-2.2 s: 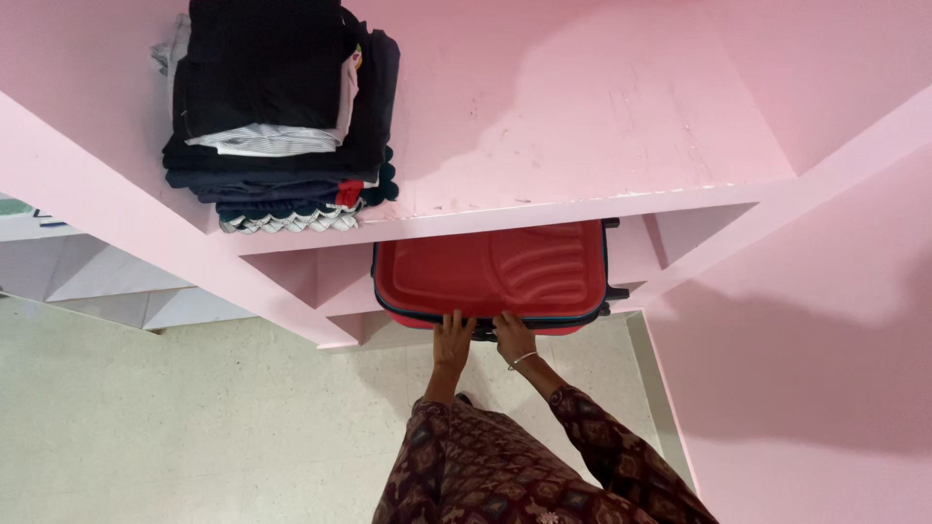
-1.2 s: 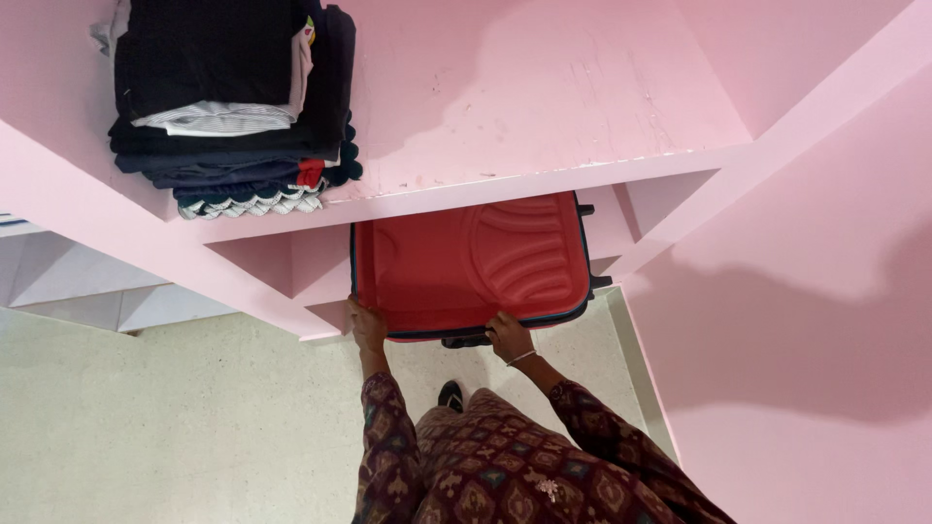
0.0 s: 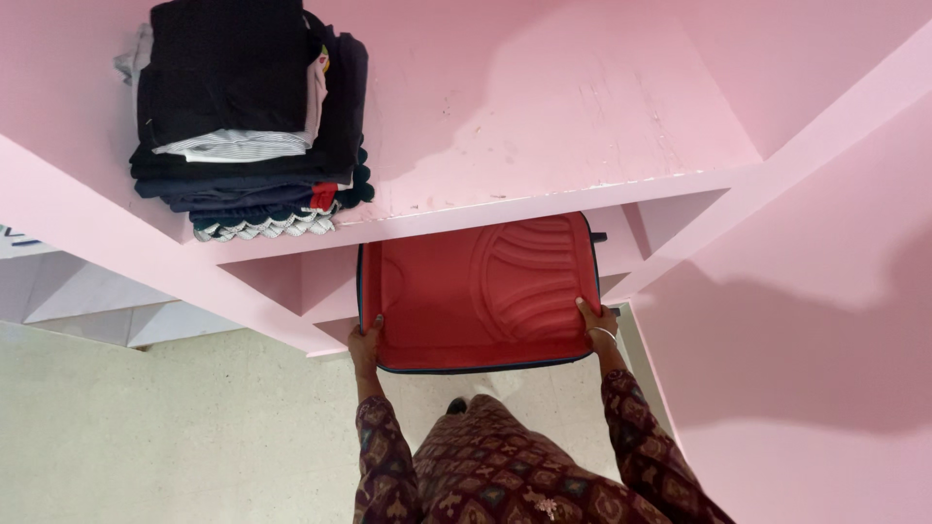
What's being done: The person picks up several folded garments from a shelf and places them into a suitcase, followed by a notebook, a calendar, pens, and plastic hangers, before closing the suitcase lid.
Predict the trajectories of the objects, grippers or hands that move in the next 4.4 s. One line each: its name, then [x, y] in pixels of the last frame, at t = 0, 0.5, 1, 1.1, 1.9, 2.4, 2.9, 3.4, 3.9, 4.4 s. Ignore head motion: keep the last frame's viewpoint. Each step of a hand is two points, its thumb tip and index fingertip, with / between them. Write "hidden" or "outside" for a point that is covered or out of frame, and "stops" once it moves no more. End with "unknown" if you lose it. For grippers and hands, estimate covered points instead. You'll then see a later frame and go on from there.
red suitcase: [478, 294] [483, 303] [476, 313] [473, 314] [468, 472] [488, 499] [488, 502] [489, 505] [467, 467] [464, 455]
left hand: [383, 309]/[372, 317] [396, 324]/[389, 330] [381, 338]/[363, 360] [377, 346]/[362, 371] [356, 498]/outside [373, 519]/outside [376, 523]/outside [373, 513]/outside [402, 484]/[403, 459] outside/[457, 510]
right hand: [573, 294]/[589, 304] [575, 304]/[588, 317] [577, 307]/[587, 326] [575, 314]/[587, 331] [568, 477]/[579, 494] [600, 511]/outside [591, 499]/[603, 512] [597, 491]/[600, 492] [566, 457]/[563, 436] outside/[523, 521]

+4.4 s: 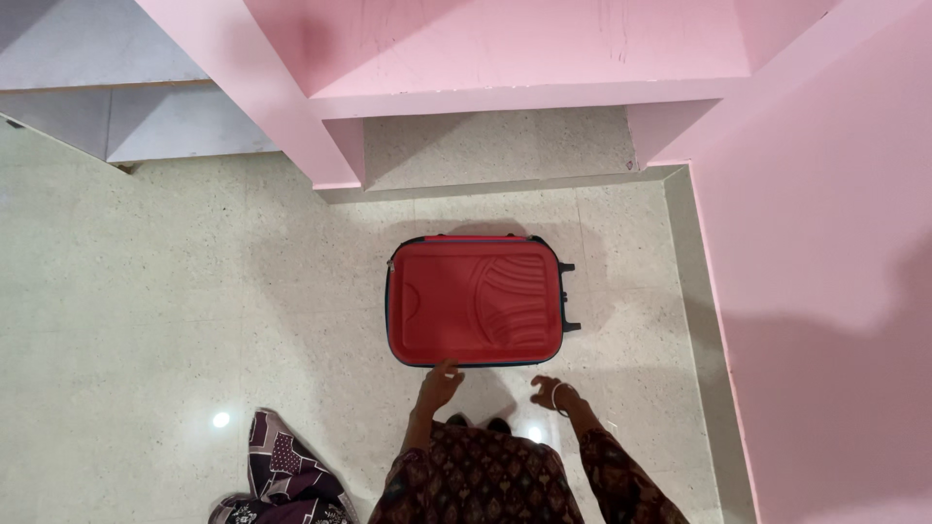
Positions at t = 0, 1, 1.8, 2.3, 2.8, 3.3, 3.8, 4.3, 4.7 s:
red suitcase: [475, 301] [482, 307] [485, 281] stops
blue-capped pen: hidden hidden [446, 337] [446, 337] [446, 337] [441, 312] [443, 332] hidden hidden
left hand: [468, 370]/[459, 355] [388, 338]/[370, 333] [494, 404]/[491, 386] [489, 401]/[489, 398] [487, 407]/[480, 402] [484, 389]/[479, 369] [474, 375]/[466, 353] [404, 396]/[401, 377] [249, 359]/[253, 356]
right hand: [525, 400]/[528, 381] [570, 347]/[573, 345] [502, 404]/[500, 390] [508, 402]/[501, 396] [494, 397]/[496, 397] [454, 334]/[440, 317] [459, 342]/[443, 329] [399, 363]/[393, 357] [232, 342]/[234, 340]

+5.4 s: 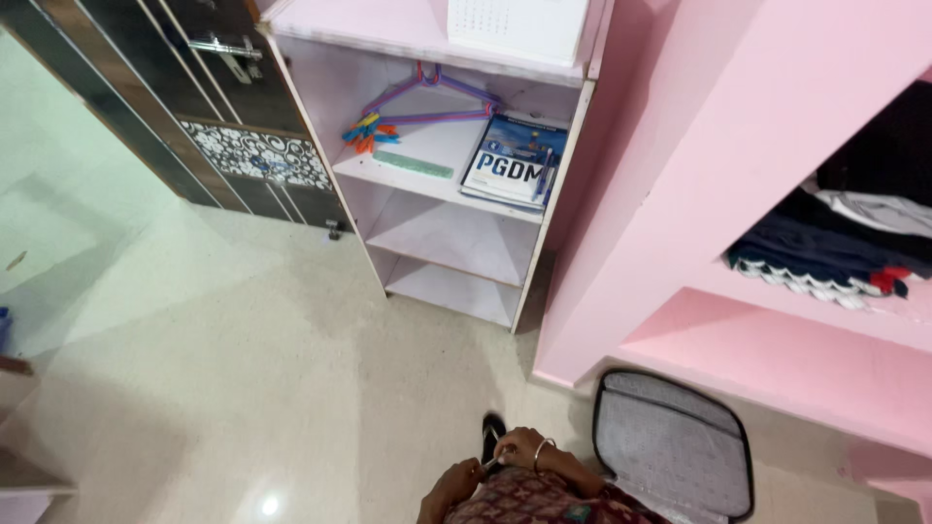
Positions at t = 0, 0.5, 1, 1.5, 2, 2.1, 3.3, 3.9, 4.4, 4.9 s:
blue-capped pen: [489, 464] [496, 248] [529, 218] hidden hidden hidden hidden hidden hidden hidden
folded black and light gray garments: [881, 182] [881, 182] [881, 182] [881, 182] [881, 182] [881, 182] [876, 197] [877, 224] [867, 373] outside
left hand: [491, 473]/[484, 481] [491, 267]/[494, 269] [536, 249]/[530, 230] [606, 398]/[614, 396] [721, 392]/[742, 379] [731, 387]/[755, 371] [745, 460]/[751, 437] [784, 340]/[798, 318] [733, 321]/[749, 303] [687, 510]/[728, 507]
right hand: [496, 462]/[494, 459] [515, 353]/[513, 341] [561, 395]/[563, 390] [690, 396]/[691, 390] [909, 282]/[919, 274] [926, 257]/[920, 258] outside outside/[909, 241] outside/[930, 403] outside

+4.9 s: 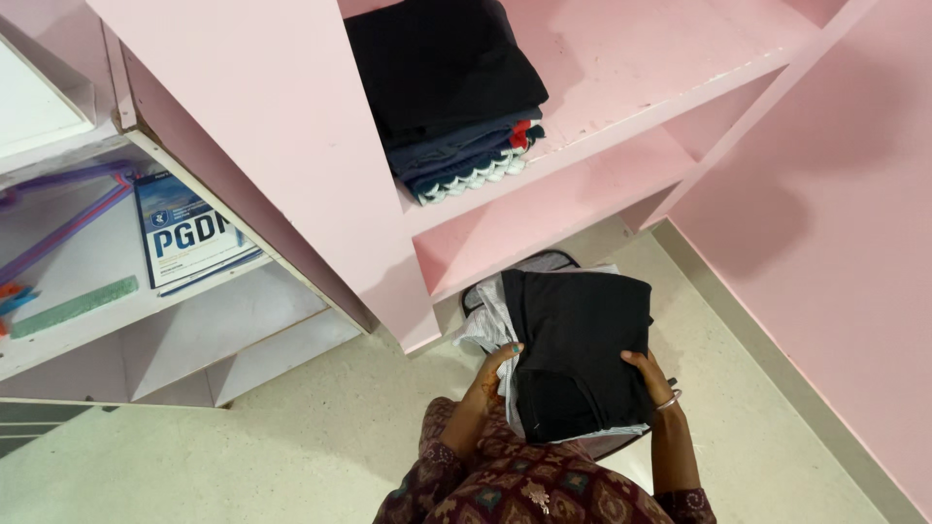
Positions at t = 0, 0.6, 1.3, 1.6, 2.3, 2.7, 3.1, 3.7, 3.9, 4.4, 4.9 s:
folded black and light gray garments: [574, 354] [660, 484] outside outside [616, 442] [564, 434] [553, 423] [563, 423] [563, 424] [560, 423] [553, 408]
left hand: [502, 376]/[525, 349] [571, 479]/[604, 456] outside outside [587, 446]/[580, 456] [542, 435]/[529, 441] [534, 427]/[522, 437] [556, 430]/[543, 420] [558, 431]/[542, 419] [555, 433]/[550, 414] [603, 447]/[583, 425]
right hand: [624, 352]/[620, 333] [704, 478]/[691, 458] outside/[805, 505] outside/[807, 506] [631, 431]/[618, 413] [574, 420]/[567, 406] [563, 413]/[564, 400] [556, 426]/[552, 406] [556, 429]/[550, 409] [556, 428]/[546, 409] [600, 448]/[582, 420]

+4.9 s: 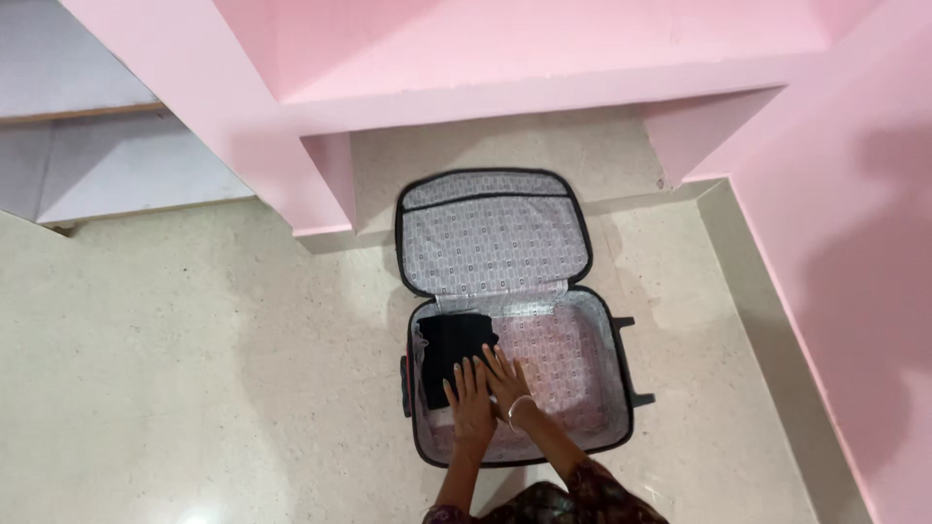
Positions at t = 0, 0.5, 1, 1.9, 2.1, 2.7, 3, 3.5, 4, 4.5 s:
left hand: [489, 397]/[472, 359] outside/[568, 454] [438, 399]/[414, 285] outside outside outside outside outside outside outside
right hand: [488, 399]/[478, 356] [556, 521]/[554, 432] [418, 319]/[416, 246] outside outside outside outside outside outside outside

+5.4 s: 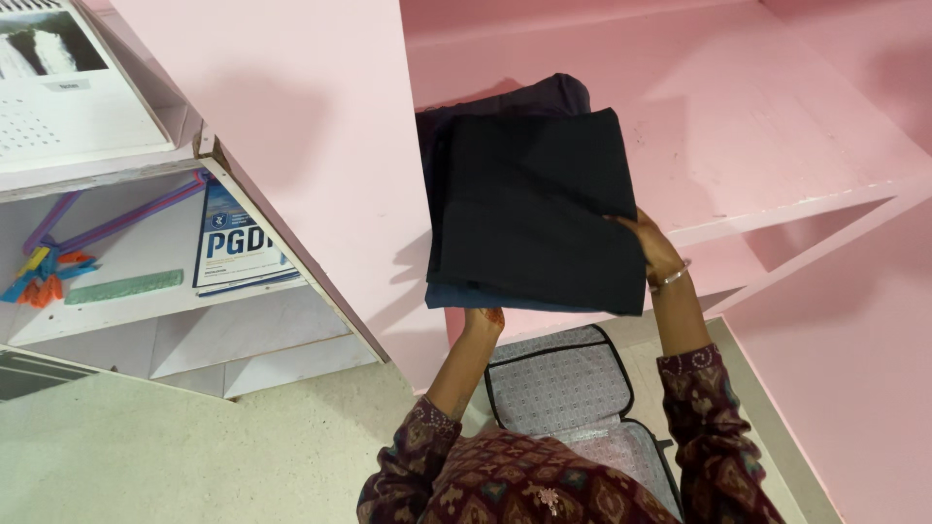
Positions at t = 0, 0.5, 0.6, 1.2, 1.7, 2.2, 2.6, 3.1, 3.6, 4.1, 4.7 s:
folded black and navy garments: [536, 213] [595, 268] [617, 287] [580, 497] outside outside outside outside outside outside [670, 495]
left hand: [476, 269]/[499, 262] [491, 272]/[521, 267] [508, 278]/[539, 276] [516, 410]/[549, 409] [487, 454]/[518, 448] outside outside outside outside outside [620, 486]/[592, 471]
right hand: [611, 218]/[605, 203] [658, 295]/[665, 258] [681, 311]/[675, 286] [664, 458]/[663, 426] outside/[689, 493] outside outside outside outside outside [672, 470]/[664, 455]

